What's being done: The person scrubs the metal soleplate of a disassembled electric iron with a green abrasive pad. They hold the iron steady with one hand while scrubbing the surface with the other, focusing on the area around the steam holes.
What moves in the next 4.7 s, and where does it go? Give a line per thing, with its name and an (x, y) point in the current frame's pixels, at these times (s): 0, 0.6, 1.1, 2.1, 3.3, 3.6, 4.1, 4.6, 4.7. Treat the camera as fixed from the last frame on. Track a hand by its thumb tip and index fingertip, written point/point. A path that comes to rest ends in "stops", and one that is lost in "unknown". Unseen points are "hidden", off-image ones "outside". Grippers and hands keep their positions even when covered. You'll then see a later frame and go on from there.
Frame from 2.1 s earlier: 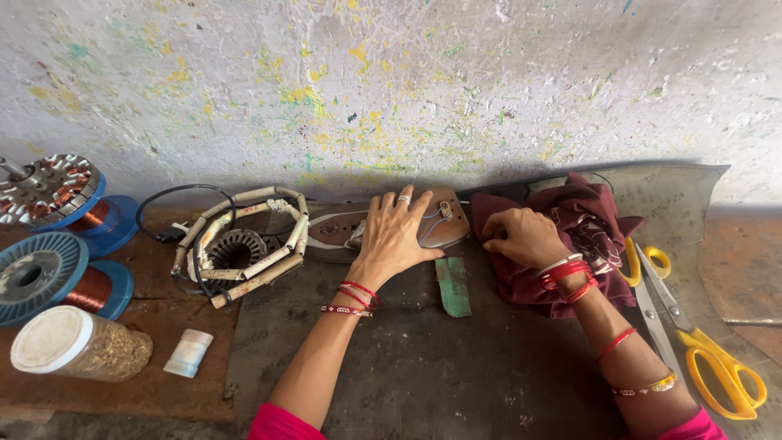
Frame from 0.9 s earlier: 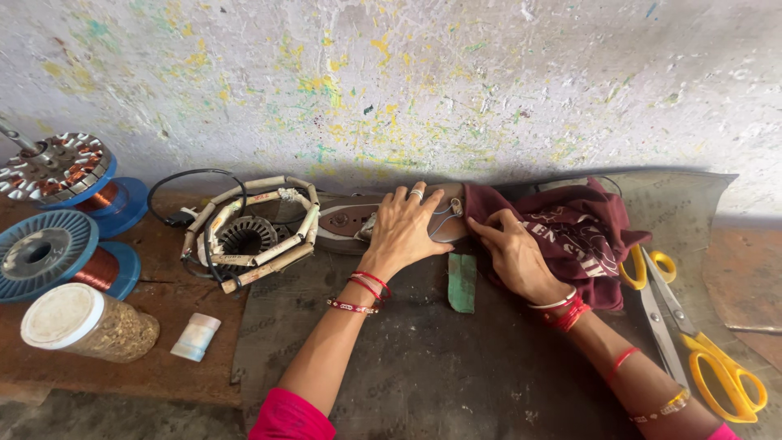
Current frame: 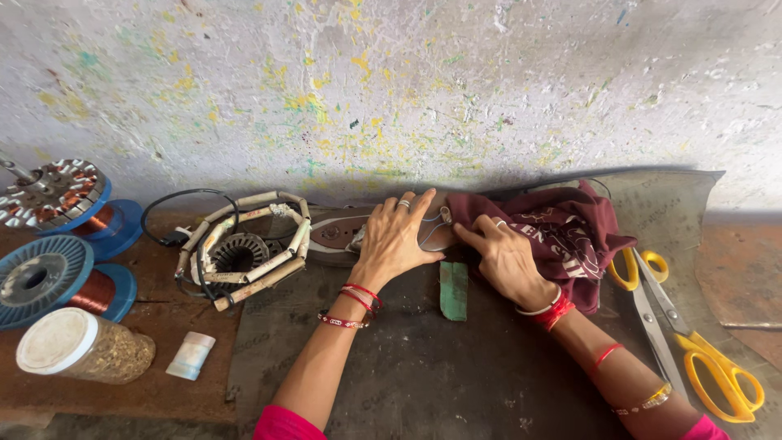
green abrasive pad: (453, 291) (453, 291) (453, 291) (453, 291) (456, 299) (468, 248) (476, 193) (463, 207) (460, 209)
maroon printed cloth: (551, 238) (548, 239) (546, 237) (549, 238) (573, 238) stops
left hand: (439, 259)/(430, 186) (440, 258)/(433, 189) (439, 258)/(433, 190) (441, 259)/(433, 192) (447, 263)/(435, 198) (444, 263)/(436, 197) (446, 270)/(444, 191) (454, 276)/(444, 186) (453, 275)/(445, 187)
right hand: (487, 248)/(458, 222) (469, 245)/(444, 228) (468, 256)/(438, 234) (459, 250)/(448, 232) (443, 293)/(456, 262) (471, 235)/(468, 206) (485, 195)/(485, 190) (459, 209)/(466, 204) (457, 213)/(466, 206)

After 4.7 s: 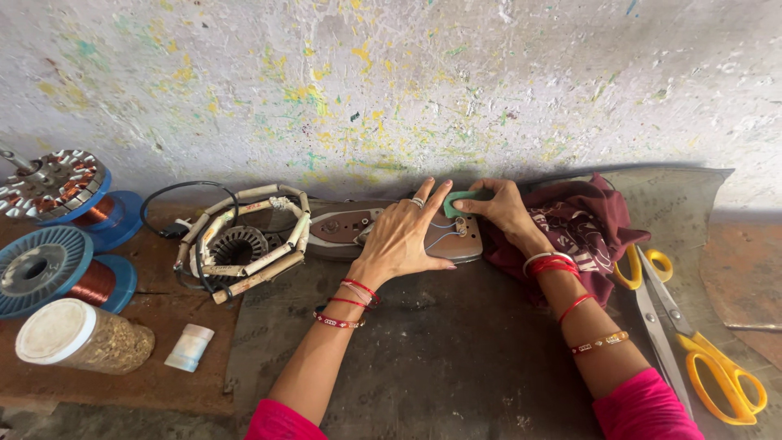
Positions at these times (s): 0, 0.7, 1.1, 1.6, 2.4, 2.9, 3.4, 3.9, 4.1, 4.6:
green abrasive pad: (461, 203) (467, 203) (473, 197) (483, 179) (464, 217) (468, 227) (466, 248) stops
rusty iron soleplate with blue wire: (436, 232) (442, 235) (443, 224) (434, 180) (418, 184) (432, 186) (435, 184) (436, 181) (437, 179) (443, 181)
left hand: (452, 269)/(445, 180) (450, 270)/(460, 188) (449, 258)/(459, 188) (417, 187)/(402, 163) (403, 182)/(389, 156) (421, 183)/(400, 150) (424, 177)/(406, 143) (442, 192)/(386, 137) (461, 197)/(414, 135) (454, 195)/(441, 168)
right hand: (457, 207)/(467, 200) (459, 205)/(457, 190) (477, 187)/(467, 171) (498, 170)/(483, 159) (463, 203)/(466, 196) (463, 216)/(477, 214) (467, 242)/(488, 223) (465, 245)/(483, 228) (463, 246)/(483, 230) (471, 247)/(487, 231)

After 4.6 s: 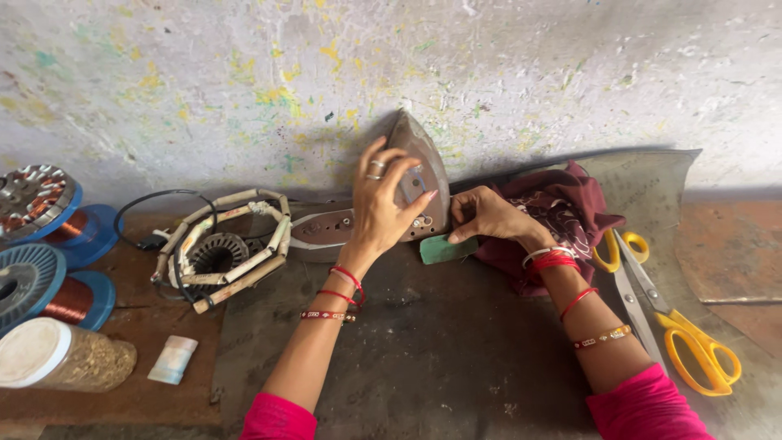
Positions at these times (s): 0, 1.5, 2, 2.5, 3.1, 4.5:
green abrasive pad: (446, 248) (454, 197) (455, 196) (447, 202) (440, 164) (452, 218)
left hand: (430, 192)/(414, 167) (431, 248)/(377, 158) (428, 243)/(378, 158) stops
right hand: (451, 243)/(466, 226) (447, 198)/(456, 198) (443, 200)/(457, 191) (434, 212)/(456, 197) (421, 171)/(450, 162) (439, 223)/(459, 212)

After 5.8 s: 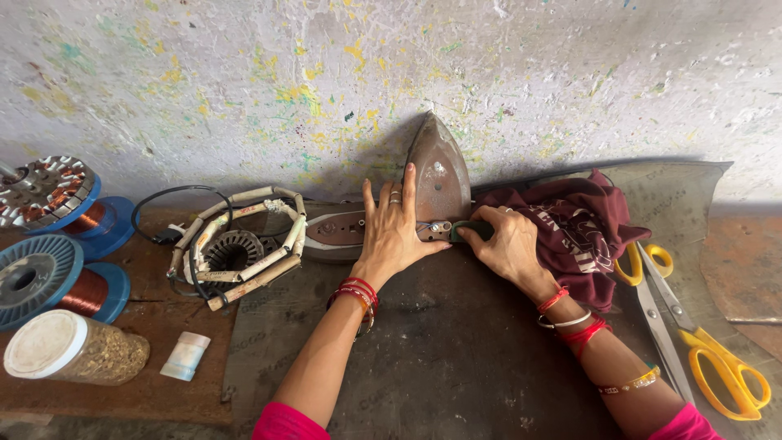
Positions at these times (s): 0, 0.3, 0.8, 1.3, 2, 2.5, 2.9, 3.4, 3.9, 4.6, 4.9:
green abrasive pad: (467, 229) (469, 226) (464, 204) hidden hidden (462, 184) (473, 185) (480, 186) (460, 207) (447, 185) hidden
right hand: (461, 231)/(476, 224) (463, 228)/(478, 221) (453, 207)/(471, 199) (426, 218)/(440, 205) (423, 195)/(437, 187) (464, 182)/(481, 183) (477, 183)/(480, 188) (484, 185)/(496, 188) (452, 213)/(466, 198) (438, 191)/(448, 179) (434, 218)/(443, 210)

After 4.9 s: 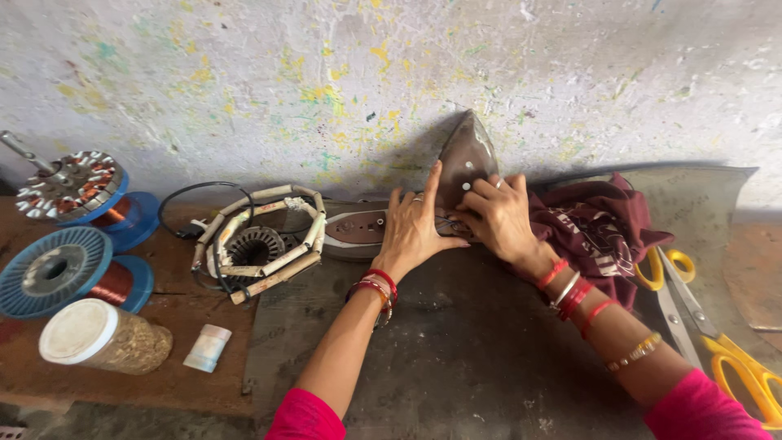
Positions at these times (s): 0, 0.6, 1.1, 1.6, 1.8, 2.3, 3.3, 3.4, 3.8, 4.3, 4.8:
grey-rimmed iron body: (363, 230) (363, 230) (363, 230) (363, 230) (363, 230) (363, 230) (363, 230) (363, 230) (363, 230) (363, 230) (381, 233)
left hand: (467, 245)/(432, 159) (464, 246)/(432, 160) (465, 244)/(431, 160) (466, 245)/(433, 161) (467, 245)/(432, 160) (465, 244)/(432, 160) (470, 240)/(432, 160) (470, 229)/(428, 157) (420, 190)/(420, 196) (347, 162)/(379, 151) (389, 269)/(386, 179)
right hand: (455, 217)/(464, 209) (452, 194)/(465, 185) (449, 219)/(454, 212) (449, 218)/(459, 206) (450, 208)/(461, 199) (453, 216)/(458, 207) (507, 190)/(522, 191) (509, 190)/(522, 193) (505, 194)/(518, 194) stops

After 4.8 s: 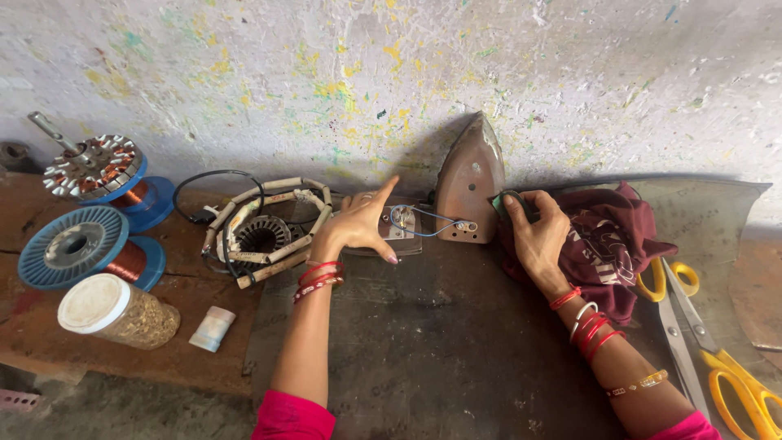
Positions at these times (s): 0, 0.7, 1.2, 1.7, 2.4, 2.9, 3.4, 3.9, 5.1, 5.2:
green abrasive pad: (503, 202) (500, 204) (501, 203) (501, 202) (502, 200) (505, 201) (495, 207) (482, 146) (485, 171) (484, 171)
grey-rimmed iron body: (381, 229) (377, 228) (380, 247) (361, 271) stops
left hand: (391, 265)/(392, 176) (411, 259)/(401, 178) (397, 278)/(408, 189) (408, 215)/(402, 203) (426, 252)/(423, 232) (419, 197)/(413, 206) (474, 237)/(445, 166) (471, 230)/(443, 172) stops
right hand: (509, 197)/(520, 199) (507, 199)/(518, 200) (508, 197)/(519, 201) (507, 198)/(518, 200) (511, 195)/(522, 197) (507, 199)/(521, 199) (492, 210)/(512, 207) (469, 150)/(492, 150) (476, 171)/(502, 182) (476, 171)/(501, 182)

